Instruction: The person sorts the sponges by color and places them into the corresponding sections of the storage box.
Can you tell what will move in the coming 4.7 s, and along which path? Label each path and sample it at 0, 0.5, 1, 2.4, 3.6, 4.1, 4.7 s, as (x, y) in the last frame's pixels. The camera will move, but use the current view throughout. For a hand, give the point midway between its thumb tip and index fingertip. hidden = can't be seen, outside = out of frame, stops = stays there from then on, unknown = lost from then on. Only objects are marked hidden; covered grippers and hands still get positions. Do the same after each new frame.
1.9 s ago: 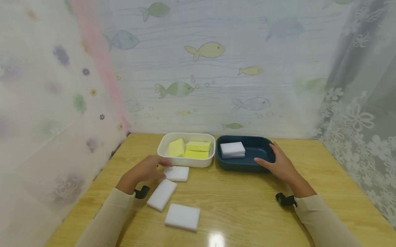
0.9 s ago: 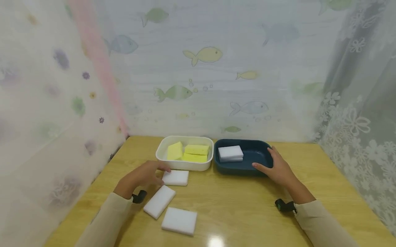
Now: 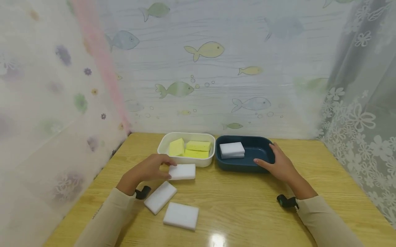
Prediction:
white sponge: (182, 172) (189, 168) (201, 159) (235, 154) (237, 159) stops
left hand: (172, 171) (179, 168) (190, 160) (225, 154) (227, 159) (226, 158) (228, 152)

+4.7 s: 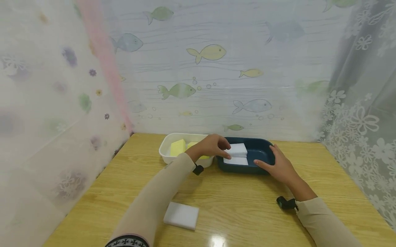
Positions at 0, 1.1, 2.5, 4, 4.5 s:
white sponge: (181, 215) (181, 215) (194, 200) (211, 178) (221, 166)
left hand: (229, 153) (187, 179) (182, 198) (198, 177) (208, 165)

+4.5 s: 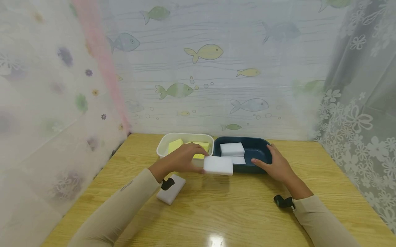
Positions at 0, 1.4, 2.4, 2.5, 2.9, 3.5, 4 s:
white sponge: (218, 165) (234, 154) (236, 158) stops
left hand: (205, 165) (222, 154) (223, 157) (223, 157) (223, 157) (222, 155) (211, 154)

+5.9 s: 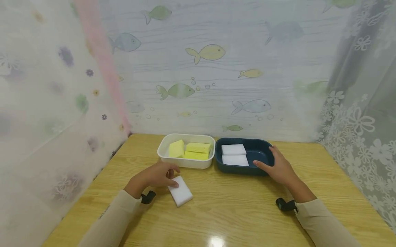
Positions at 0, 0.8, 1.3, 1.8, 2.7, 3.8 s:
white sponge: (179, 191) (185, 189) (188, 184) (196, 173) (218, 152) (235, 152)
left hand: (177, 180) (177, 185) (179, 182) (187, 174) (208, 155) (225, 153)

